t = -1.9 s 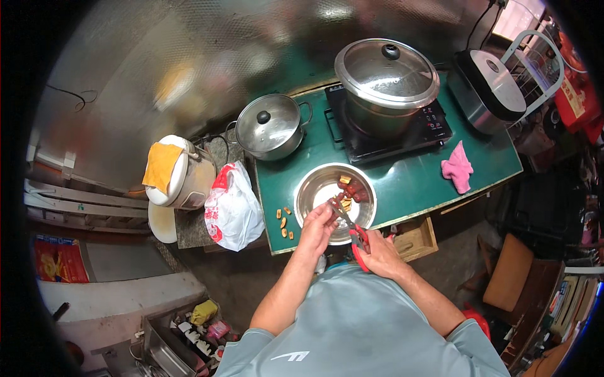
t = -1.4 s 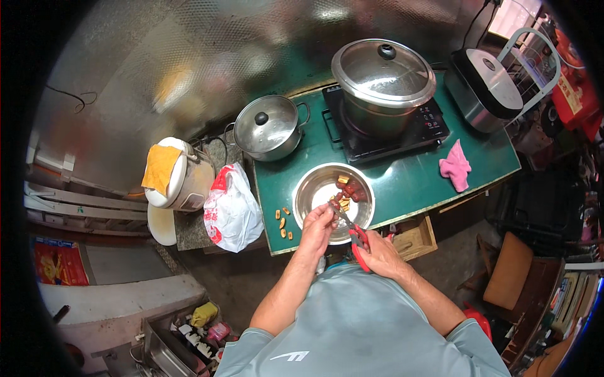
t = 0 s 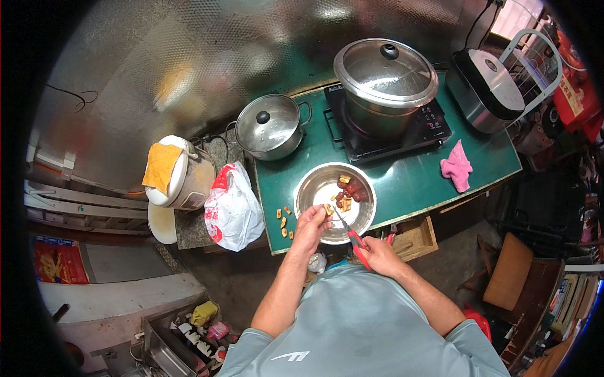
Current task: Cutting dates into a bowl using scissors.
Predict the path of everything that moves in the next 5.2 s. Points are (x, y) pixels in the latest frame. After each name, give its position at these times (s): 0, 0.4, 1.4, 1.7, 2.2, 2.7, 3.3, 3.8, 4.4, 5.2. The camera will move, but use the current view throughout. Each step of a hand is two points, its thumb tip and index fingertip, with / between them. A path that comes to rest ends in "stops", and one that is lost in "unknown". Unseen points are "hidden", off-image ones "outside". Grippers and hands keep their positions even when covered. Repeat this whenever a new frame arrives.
red date: (328, 208) (326, 207) (330, 205) (329, 205) (327, 206) (329, 205) (327, 205) (325, 206) (324, 206) (273, 205)
left hand: (322, 208)/(326, 207) (320, 207)/(324, 203) (325, 206)/(329, 204) (325, 206)/(328, 204) (324, 207)/(325, 205) (326, 207)/(326, 205) (325, 207)/(324, 205) (322, 207)/(322, 206) (322, 206)/(322, 206) (273, 204)/(272, 203)

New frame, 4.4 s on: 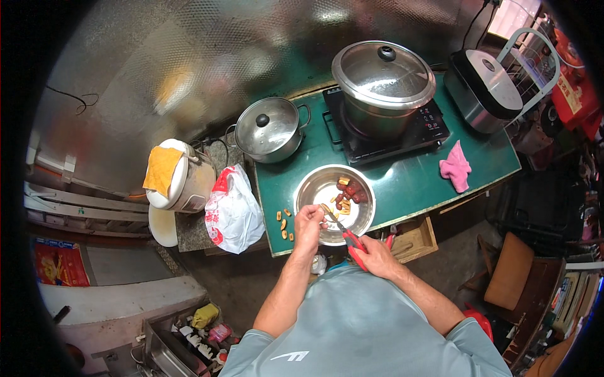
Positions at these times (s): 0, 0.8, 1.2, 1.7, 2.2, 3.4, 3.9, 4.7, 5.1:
red-handled scissors: (347, 235) (357, 232) (364, 227) (367, 225) (362, 234) (355, 234) stops
red date: (324, 207) (273, 207) (279, 203) stops
red date: hidden hidden hidden (339, 195) (335, 200) (335, 203) (332, 203) stops
left hand: (322, 208)/(322, 208) (273, 206)/(272, 205) (276, 203)/(274, 203) (338, 199)/(338, 192) (330, 201)/(333, 196) (331, 206)/(332, 201) (327, 205)/(330, 202) stops
right hand: (353, 250)/(358, 245) (358, 245)/(364, 248) (365, 241)/(367, 244) (367, 239)/(369, 240) (361, 245)/(367, 242) (357, 249)/(363, 244) stops

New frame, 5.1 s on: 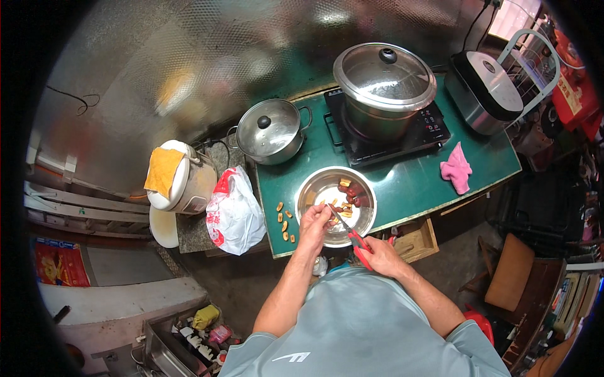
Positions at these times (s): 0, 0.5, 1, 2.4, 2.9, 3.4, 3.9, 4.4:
red-handled scissors: (354, 236) (355, 240) (353, 236) (363, 235) (367, 230) (375, 229) (370, 232) (357, 234)
red date: (329, 206) (328, 211) (329, 209) (278, 215) (277, 227) stops
split red date: (345, 184) (345, 184) (345, 184) (345, 184) (345, 184) (343, 184) (339, 194) (336, 204)
left hand: (327, 208)/(329, 206) (326, 211)/(328, 207) (328, 209)/(328, 207) (278, 213)/(277, 211) (275, 227)/(273, 225) (341, 198)/(347, 188) (340, 199)/(339, 191) (335, 210)/(333, 202)
right hand: (358, 250)/(364, 247) (355, 250)/(357, 257) (353, 253)/(363, 247) (359, 246)/(364, 250) (366, 241)/(368, 246) (374, 240)/(374, 245) (368, 243)/(374, 245) (358, 248)/(367, 240)

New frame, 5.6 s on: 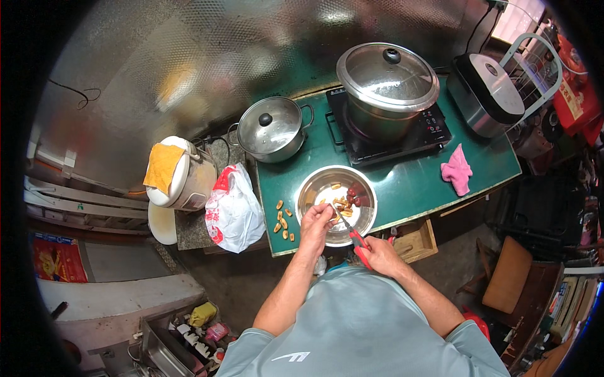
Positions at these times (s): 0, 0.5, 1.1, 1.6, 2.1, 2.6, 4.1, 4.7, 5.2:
split red date: (330, 206) (329, 206) (331, 206) (329, 208) (329, 213) (285, 214) stops
red date: hidden hidden hidden (351, 200) (351, 200) (351, 200) (332, 205) stops
left hand: (327, 209)/(328, 205) (326, 209)/(327, 203) (329, 209)/(330, 204) (327, 209)/(326, 205) (325, 211)/(325, 208) (284, 214)/(282, 213) (326, 205)/(330, 203) stops

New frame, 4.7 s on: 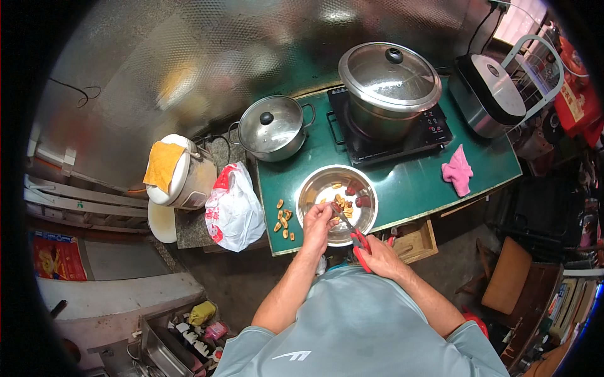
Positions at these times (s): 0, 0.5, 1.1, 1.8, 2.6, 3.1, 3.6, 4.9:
red-handled scissors: (356, 235) (355, 236) (354, 236) (354, 237) (356, 236) (363, 232) (373, 225) (355, 234)
red date: (335, 206) (331, 207) (330, 207) (329, 208) (330, 207) (289, 209) stops
red date: (359, 203) (359, 203) (359, 203) (359, 203) (359, 203) (359, 203) (359, 203) (331, 209)
left hand: (329, 206)/(332, 204) (328, 208)/(330, 206) (326, 208)/(328, 205) (327, 209)/(328, 205) (326, 207)/(327, 204) (287, 210)/(287, 209) (290, 215)/(289, 213) (324, 208)/(329, 206)
right hand: (358, 250)/(367, 246) (358, 250)/(365, 246) (356, 250)/(364, 249) (353, 253)/(363, 246) (357, 250)/(365, 244) (362, 243)/(368, 248) (371, 233)/(371, 238) (357, 252)/(368, 243)

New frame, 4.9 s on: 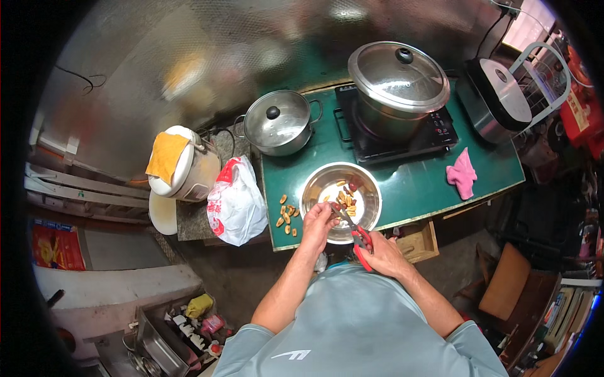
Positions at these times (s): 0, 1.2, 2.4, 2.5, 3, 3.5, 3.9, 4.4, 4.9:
red date: (335, 206) (336, 207) (334, 208) (334, 208) (333, 208) (333, 207) (331, 205) (312, 204) (290, 219)
left hand: (328, 205)/(333, 203) (330, 208)/(329, 206) (329, 208)/(330, 205) (330, 209)/(331, 205) (331, 209)/(330, 206) (330, 208)/(330, 205) (329, 206)/(327, 204) (309, 202)/(310, 200) (292, 221)/(290, 221)

